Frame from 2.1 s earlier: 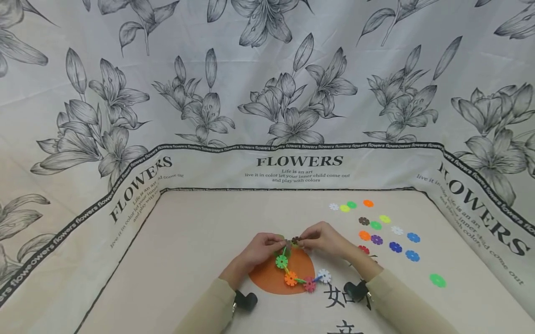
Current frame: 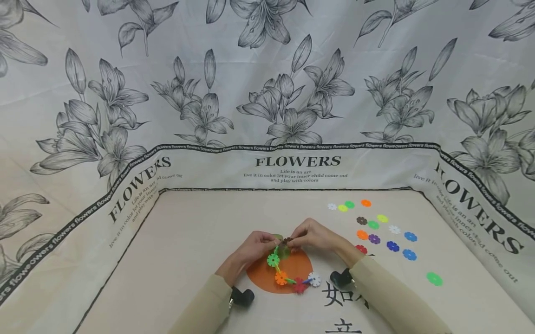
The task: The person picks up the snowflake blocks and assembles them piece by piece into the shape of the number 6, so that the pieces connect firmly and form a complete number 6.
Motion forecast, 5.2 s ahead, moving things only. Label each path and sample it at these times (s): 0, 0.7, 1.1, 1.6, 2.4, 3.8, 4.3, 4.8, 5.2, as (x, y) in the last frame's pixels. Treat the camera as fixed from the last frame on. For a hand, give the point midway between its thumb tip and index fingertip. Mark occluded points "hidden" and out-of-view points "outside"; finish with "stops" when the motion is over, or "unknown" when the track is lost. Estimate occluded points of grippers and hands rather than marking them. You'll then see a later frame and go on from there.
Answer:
yellow snowflake block: (343, 208) (343, 208) (343, 208) (343, 208) hidden (335, 218) (312, 229) (302, 239) (299, 240)
right hand: (296, 244) (298, 245) (297, 247) (295, 248) (345, 216) (341, 218) (321, 228) (311, 237) (309, 239)

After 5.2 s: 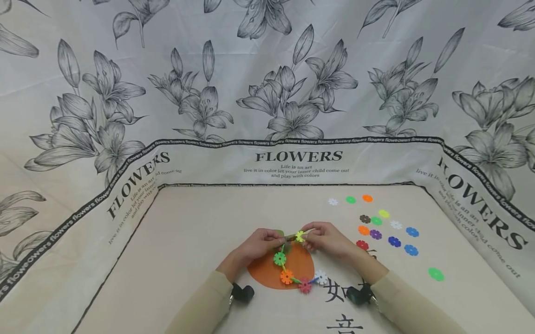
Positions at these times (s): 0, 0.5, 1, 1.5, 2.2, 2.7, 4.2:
multicolored snowflake block chain: (287, 276) (286, 278) (285, 278) (282, 277) (301, 281) (309, 281) (310, 280)
yellow snowflake block: (300, 237) (299, 237) (300, 238) (298, 239) (295, 234) (287, 238) (286, 240)
right hand: (310, 235) (308, 240) (309, 240) (307, 241) (304, 235) (296, 238) (341, 205)

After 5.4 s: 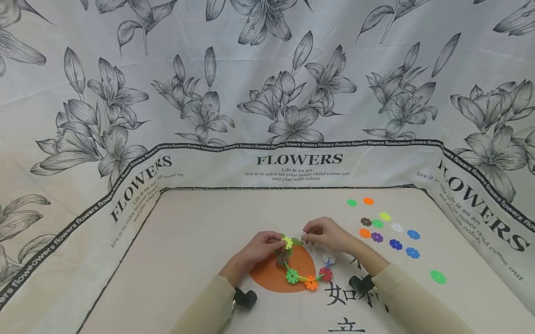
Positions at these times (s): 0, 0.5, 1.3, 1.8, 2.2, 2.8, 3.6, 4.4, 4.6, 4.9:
white snowflake block: (303, 236) (298, 241) stops
green snowflake block: (352, 202) (352, 202) (352, 202) (352, 202) (352, 202) (351, 202) (352, 203) (334, 213) (328, 217) (320, 224)
right hand: (310, 237) (307, 241) (302, 245) (305, 243) (338, 214) (362, 200) (360, 205) (340, 210) (334, 215) (327, 222)

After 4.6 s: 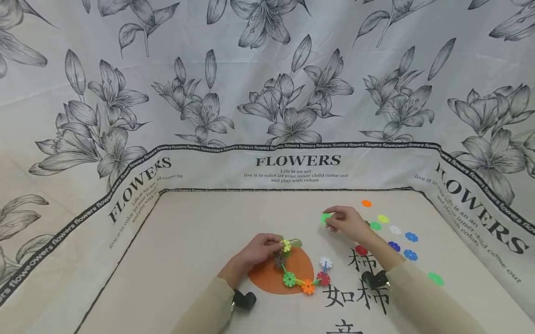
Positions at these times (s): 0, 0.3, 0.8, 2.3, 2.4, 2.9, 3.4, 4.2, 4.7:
multicolored snowflake block chain: (308, 287) (307, 286) (308, 287) (315, 287) (319, 284) (323, 280) stops
yellow snowflake block: (286, 246) (286, 245) (286, 245) (286, 248) (286, 249) (284, 254) (281, 260) stops
green snowflake block: (326, 218) (318, 225) (304, 237) (297, 237) (296, 238) (291, 239) (287, 242) stops
right hand: (332, 216) (325, 223) (315, 237) (305, 239) (305, 239) (302, 239) (301, 239) (370, 220) (370, 224)

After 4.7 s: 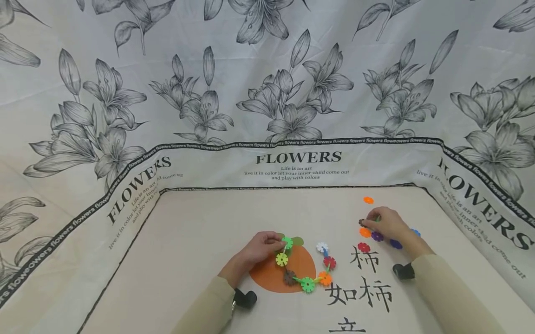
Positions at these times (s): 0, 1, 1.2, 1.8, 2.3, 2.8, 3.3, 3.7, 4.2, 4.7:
brown snowflake block: (363, 223) (348, 226) (332, 224) (303, 235) (296, 240) stops
right hand: (371, 221) (354, 222) (341, 222) (313, 236) (307, 241) (306, 242) (304, 243) (303, 244) (302, 245) (317, 233)

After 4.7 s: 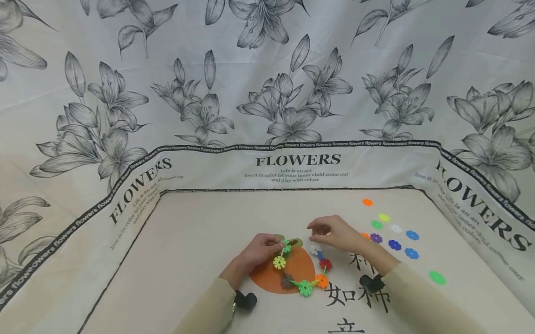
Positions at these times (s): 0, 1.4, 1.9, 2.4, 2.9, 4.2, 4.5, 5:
green snowflake block: (377, 225) (374, 224) (351, 222) (326, 226) (306, 236) (297, 236) stops
right hand: (317, 234) (384, 223) (360, 219) (335, 224) (316, 232) (307, 234) stops

